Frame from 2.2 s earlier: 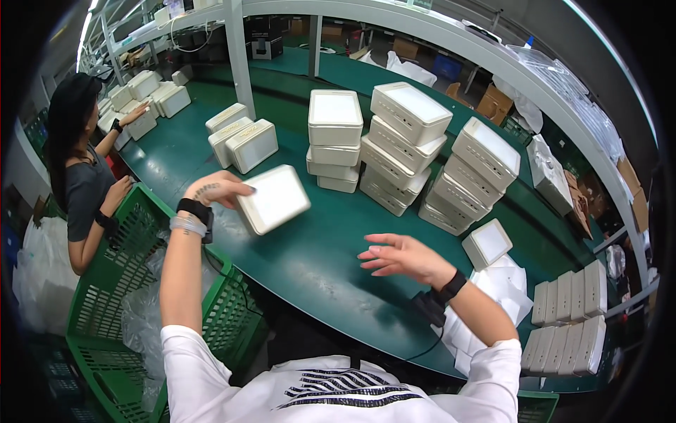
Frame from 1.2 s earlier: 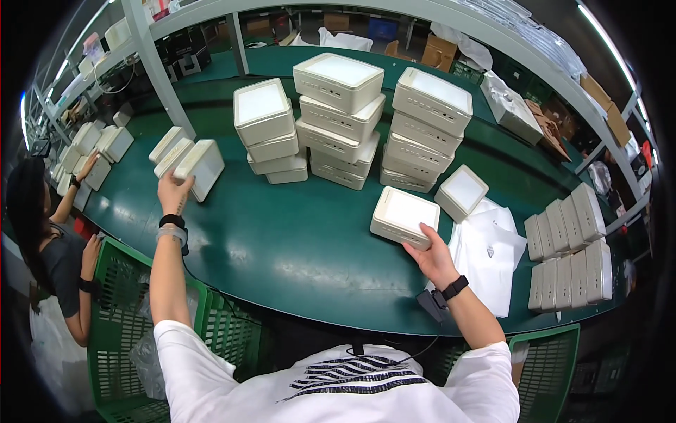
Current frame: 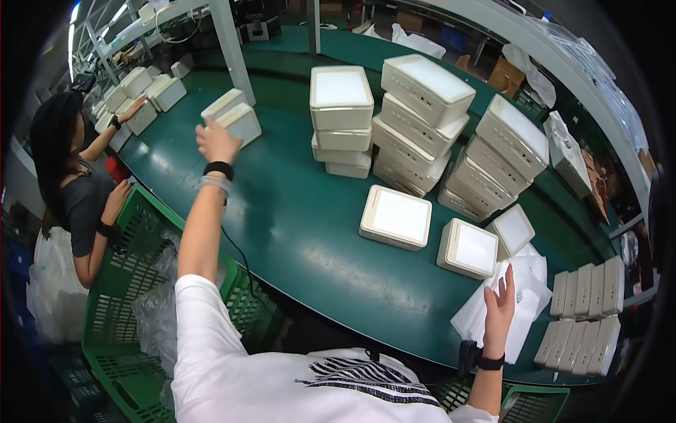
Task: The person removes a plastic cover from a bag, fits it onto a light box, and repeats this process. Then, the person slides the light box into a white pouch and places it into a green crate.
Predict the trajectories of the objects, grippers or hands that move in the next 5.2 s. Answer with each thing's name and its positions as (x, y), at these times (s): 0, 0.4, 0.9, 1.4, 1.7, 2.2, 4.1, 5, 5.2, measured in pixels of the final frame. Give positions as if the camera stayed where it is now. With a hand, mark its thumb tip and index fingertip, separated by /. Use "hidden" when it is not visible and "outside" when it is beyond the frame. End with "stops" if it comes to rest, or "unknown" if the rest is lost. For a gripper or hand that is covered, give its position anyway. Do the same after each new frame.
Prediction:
cream light box: (240, 126) (236, 139) (346, 301) (430, 327) (440, 304) (440, 298) stops
cream light box: (222, 105) (222, 105) (222, 105) (217, 117) (213, 120) (347, 277) (362, 273) stops
left hand: (236, 139)/(203, 119) (218, 142)/(213, 143) (283, 191)/(284, 182) (209, 124)/(205, 121) (192, 119)/(197, 128) (316, 252)/(318, 254) (182, 329)/(182, 321) (161, 342)/(155, 334) (173, 346)/(166, 338)
right hand: (488, 289)/(505, 269) (456, 297)/(474, 269) (371, 311)/(368, 283) (452, 331)/(453, 319) (462, 305)/(459, 298) (449, 339)/(456, 325) (295, 356)/(288, 346) (303, 356)/(299, 346) (303, 359)/(297, 349)

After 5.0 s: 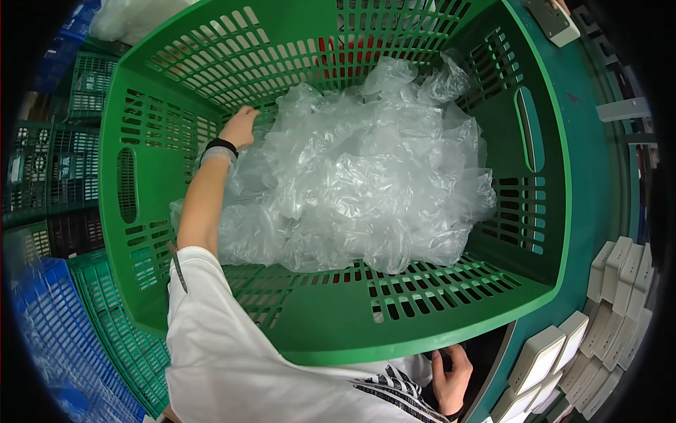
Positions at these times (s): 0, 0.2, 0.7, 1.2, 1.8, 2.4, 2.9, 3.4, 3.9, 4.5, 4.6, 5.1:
bundle of bagged clear covers: hidden hidden hidden hidden (178, 40) (601, 275) (584, 281) (588, 280) (590, 273) (591, 283) stops
left hand: (252, 124)/(252, 107) (257, 138)/(256, 121) (233, 189)/(243, 153) (228, 182)/(231, 148) (173, 56)/(162, 44) (615, 236)/(602, 227) (583, 262)/(600, 224) (567, 278)/(591, 216) (611, 234)/(586, 217) (584, 283)/(591, 219) (580, 287)/(595, 219) (550, 377)/(551, 368)
right hand: (438, 354)/(445, 342) (435, 354)/(440, 341) (433, 353)/(438, 341) (437, 354)/(444, 338) (442, 365)/(452, 351) (449, 388)/(463, 376) (456, 393)/(472, 379) (458, 400)/(475, 388) (455, 395)/(472, 380) (601, 266)/(591, 254) (594, 261)/(584, 254) (550, 403)/(572, 368)

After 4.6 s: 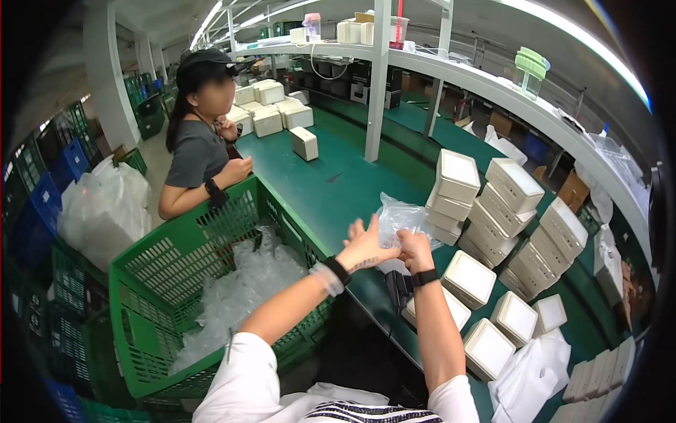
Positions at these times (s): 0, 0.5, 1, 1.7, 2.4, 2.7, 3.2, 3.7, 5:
thin clear plastic bag: hidden (433, 282) (452, 351) (442, 367) hidden hidden hidden hidden hidden
clear plastic cover: hidden (439, 279) (469, 342) (501, 354) (506, 368) (468, 358) (473, 340) (558, 340) (487, 340)
clear plastic cover: hidden (439, 279) (469, 342) (501, 354) (506, 368) (468, 358) (468, 335) (447, 378) (446, 392)
left hand: (395, 247)/(364, 214) (399, 298)/(412, 295) (425, 348)/(438, 345) (442, 360)/(446, 357) (257, 253)/(241, 238) (421, 340)/(421, 272) (449, 385)/(457, 306) (411, 401)/(463, 355) (420, 417)/(455, 373)
right hand: (395, 227)/(392, 233) (443, 306)/(441, 275) (449, 400)/(453, 329) (513, 391)/(529, 336) (526, 387)/(534, 351) (453, 384)/(488, 329) (472, 368)/(513, 292) (600, 329)/(572, 294) (470, 362)/(489, 312)

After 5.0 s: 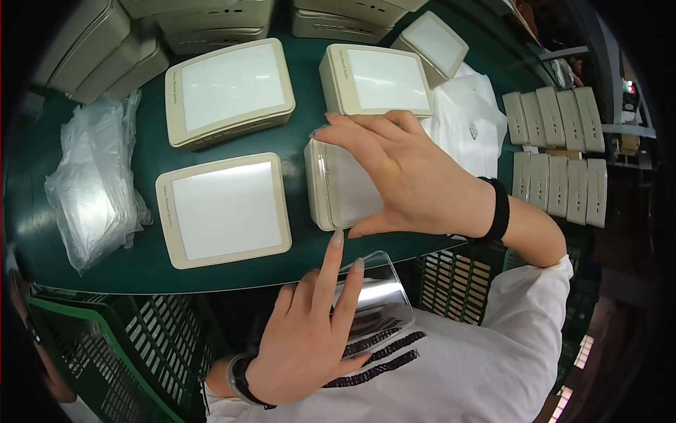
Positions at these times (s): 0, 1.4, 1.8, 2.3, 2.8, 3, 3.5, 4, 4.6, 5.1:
cream light box: (354, 182) (354, 182) (372, 180) (352, 177) (468, 19) hidden hidden hidden hidden hidden
clear plastic cover: (364, 182) (371, 182) (363, 180) (349, 172) (482, 25) hidden hidden hidden hidden hidden
clear plastic cover: (364, 305) (348, 298) (344, 289) (336, 311) (328, 334) (334, 337) (231, 316) (217, 161) (379, 108) (374, 82)
left hand: (364, 357)/(354, 274) (343, 332)/(326, 241) (335, 329)/(316, 235) (335, 324)/(304, 230) (329, 380)/(324, 291) (331, 380)/(326, 299) (281, 373)/(178, 301) (295, 260)/(144, 174) (359, 188)/(348, 130) (333, 147)/(284, 68)
right hand: (363, 227)/(325, 132) (420, 230)/(423, 130) (402, 222)/(399, 136) (379, 215)/(360, 138) (505, 192)/outside unknown

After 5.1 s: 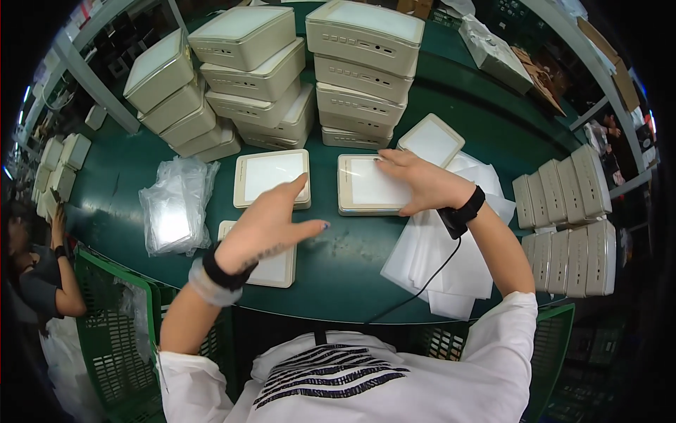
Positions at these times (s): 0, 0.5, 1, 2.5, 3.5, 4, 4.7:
cream light box: (375, 184) (376, 185) (370, 188) (369, 233) (369, 194) (357, 169) (357, 169)
cream light box: (264, 259) (264, 259) (264, 259) (264, 259) (264, 259) (264, 259) (351, 259)
clear plastic cover: (375, 181) (376, 184) (371, 186) (368, 265) (370, 191) (359, 164) (359, 164)
left hand: (325, 226)/(305, 171) (338, 218)/(341, 154) (350, 215)/(348, 166) (287, 279)/(276, 191) (295, 307)/(291, 266) (191, 230)/(204, 215) (320, 220)/(316, 199)
right hand: (404, 211)/(380, 160) (412, 221)/(385, 158) (407, 215)/(385, 156) (449, 262)/(414, 177) (390, 189)/(385, 184) (354, 204)/(363, 172) (383, 245)/(396, 208)

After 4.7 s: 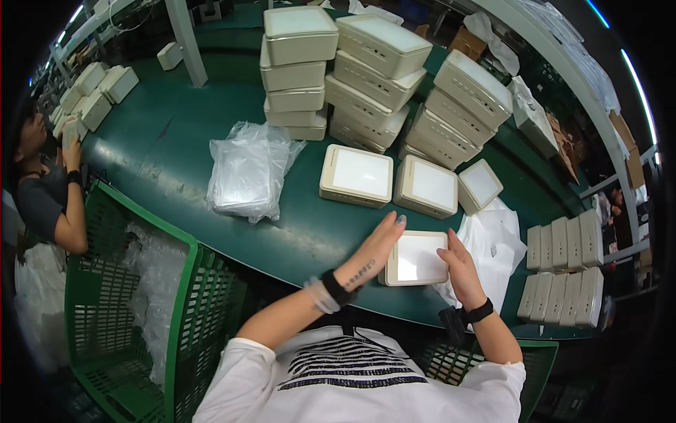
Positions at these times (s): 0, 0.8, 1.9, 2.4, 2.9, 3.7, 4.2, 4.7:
cream light box: (415, 258) (426, 250) stops
thin clear plastic bag: hidden hidden (353, 223) (339, 273) (360, 311) hidden hidden hidden
clear plastic cover: hidden hidden (359, 205) (355, 228) (383, 279) (373, 301) (364, 315) (411, 303)
clear plastic cover: hidden hidden (359, 205) (355, 228) (383, 279) (373, 301) (358, 318) (299, 315)
left hand: (397, 220)/(386, 203) (350, 210)/(336, 162) (262, 251)/(323, 232) (310, 301)/(326, 271) (324, 325)/(336, 310) (189, 284)/(161, 257) (360, 369)/(341, 294) (323, 364)/(298, 280)
right hand: (435, 254)/(445, 228) (428, 274)/(433, 226) (405, 281)/(347, 205) (339, 346)/(303, 277) (448, 305)/(407, 189) (403, 301)/(404, 225) (362, 354)/(366, 270) (397, 333)/(440, 236)

